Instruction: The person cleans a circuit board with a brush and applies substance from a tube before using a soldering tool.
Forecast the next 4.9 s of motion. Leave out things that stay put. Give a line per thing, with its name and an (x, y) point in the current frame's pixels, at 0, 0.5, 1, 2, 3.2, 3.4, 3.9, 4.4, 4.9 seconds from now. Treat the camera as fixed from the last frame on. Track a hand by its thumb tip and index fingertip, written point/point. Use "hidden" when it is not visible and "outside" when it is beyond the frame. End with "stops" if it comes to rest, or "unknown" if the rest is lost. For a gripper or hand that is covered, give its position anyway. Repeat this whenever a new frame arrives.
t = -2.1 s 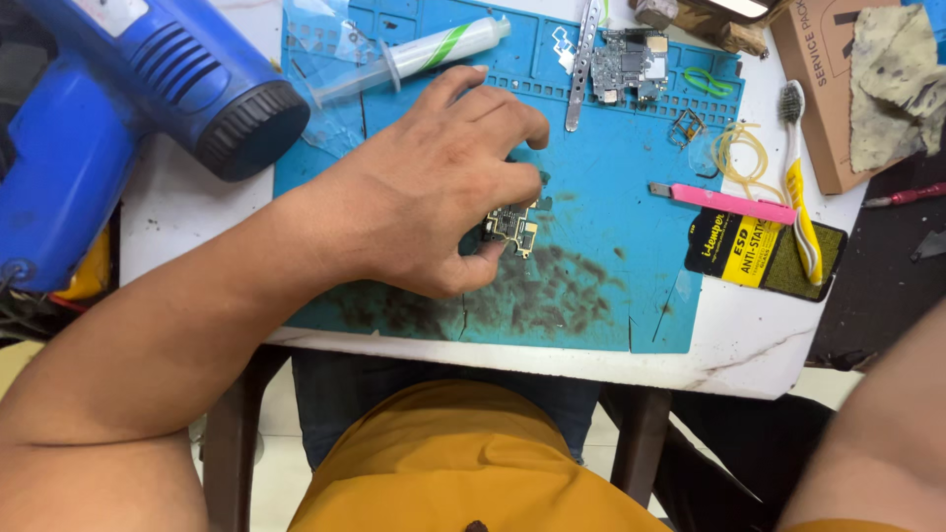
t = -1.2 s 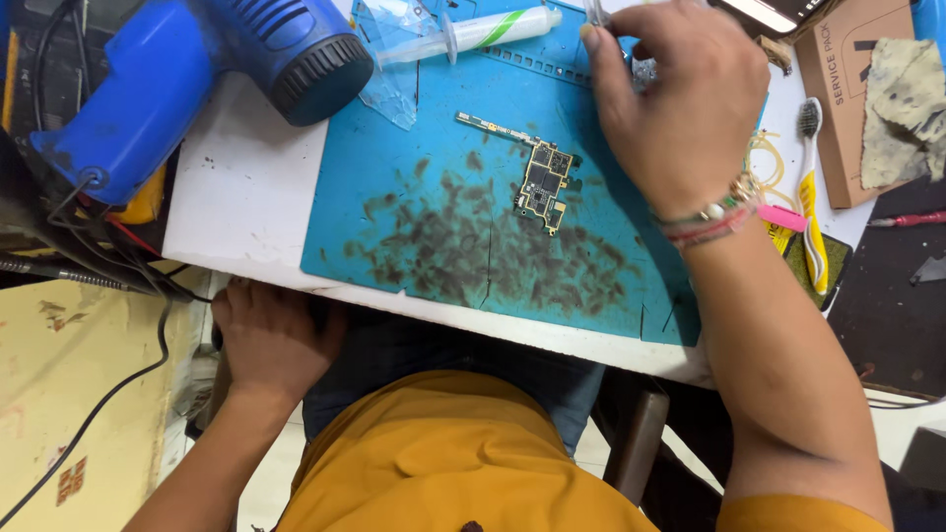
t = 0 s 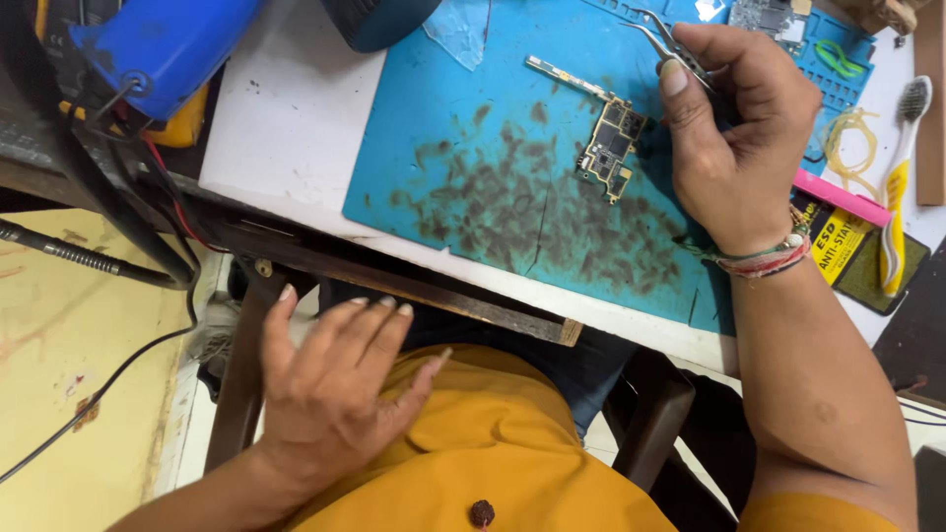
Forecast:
gold-edged phone circuit board: (610, 142) (610, 142) (610, 142) (610, 142) (610, 142) (610, 142) (610, 142) (610, 142) (583, 133)
curved metal tweezers: (683, 62) (659, 82) (668, 70) (656, 76) (655, 90) (658, 87) (659, 85) (658, 91) (662, 161)
wooden desk drawer: (421, 293) (529, 338) (427, 259) stops
folded paper banknote: hidden hidden hidden (461, 299) (474, 304) (471, 299) (638, 316) (917, 193) (857, 155)
left hand: (430, 369)/(400, 315) (555, 380)/(550, 304) (520, 344)/(522, 290) (472, 318)/(402, 309) (470, 325)/(471, 304) (447, 326)/(471, 299) (625, 322)/(652, 295) (743, 347)/(757, 282) (574, 176)/(628, 59)
right hand: (671, 67)/(683, 39) (650, 90)/(658, 61) (650, 76)/(662, 52) (642, 82)/(653, 59) (642, 94)/(651, 71) (643, 92)/(654, 68) (645, 87)/(658, 64) (641, 90)/(659, 75) (638, 160)/(649, 155)

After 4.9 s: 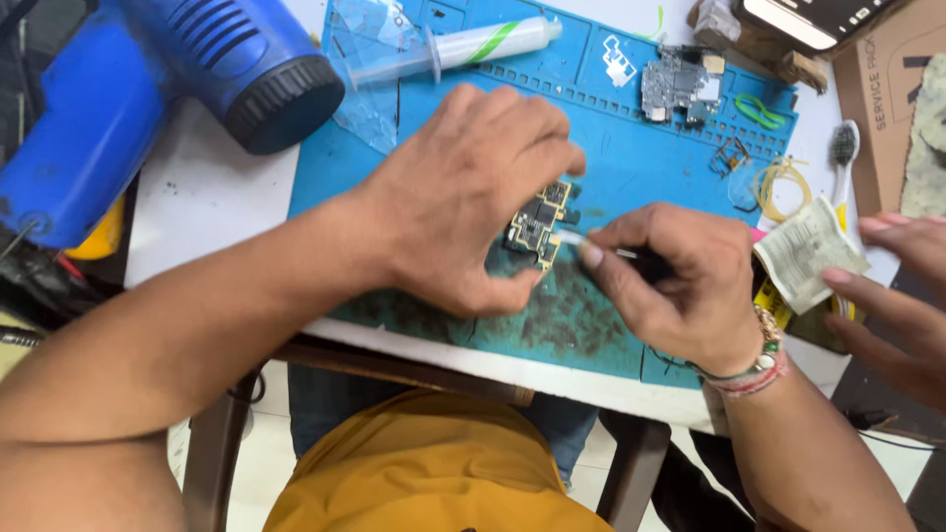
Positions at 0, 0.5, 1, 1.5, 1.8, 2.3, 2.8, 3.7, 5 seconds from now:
gold-edged phone circuit board: (540, 220) (545, 228) (545, 234) stops
curved metal tweezers: (618, 251) (622, 258) (624, 264) (627, 261) (627, 262) (627, 267) (628, 267) (629, 266) (698, 233)
left hand: (531, 271)/(573, 165) (521, 274)/(557, 185) (521, 276)/(559, 191) (518, 277)/(560, 190) (520, 277)/(561, 190) (522, 279)/(562, 191) (520, 278)/(561, 191) (523, 276)/(562, 191) (530, 249)/(555, 207)
right hand: (597, 243)/(608, 238) (603, 263)/(611, 252) (605, 268)/(614, 258) (605, 267)/(615, 257) (606, 267)/(615, 256) (607, 270)/(616, 259) (606, 271)/(616, 260) (607, 269)/(616, 258) (647, 249)/(640, 227)

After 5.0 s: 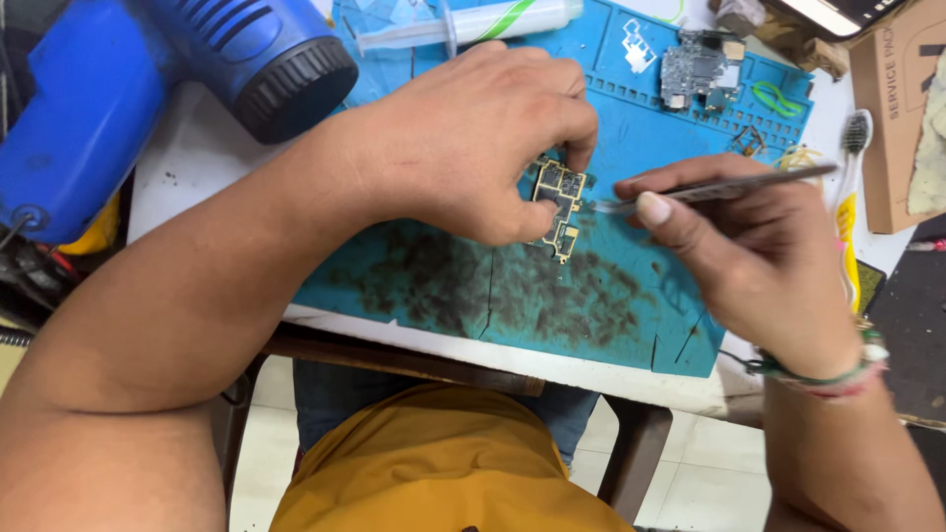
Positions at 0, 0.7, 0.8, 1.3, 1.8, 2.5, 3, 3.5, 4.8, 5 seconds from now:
curved metal tweezers: (709, 189) (666, 208) (665, 207) (668, 206) (666, 210) (662, 215) (670, 208) (669, 205) (676, 227) (674, 225)
left hand: (540, 213)/(565, 170) (539, 213)/(556, 163) (540, 215)/(558, 164) (540, 216)/(558, 166) (541, 216)/(559, 166) (540, 216)/(561, 166) (542, 213)/(559, 166) (541, 213)/(558, 166) (538, 206)/(538, 155) (538, 202)/(538, 155)
right hand: (659, 208)/(651, 187) (600, 231)/(605, 220) (599, 228)/(604, 217) (598, 229)/(604, 219) (599, 229)/(605, 219) (597, 233)/(606, 223) (598, 229)/(606, 220) (598, 226)/(605, 215) (627, 229)/(630, 214) (621, 225)/(622, 211)

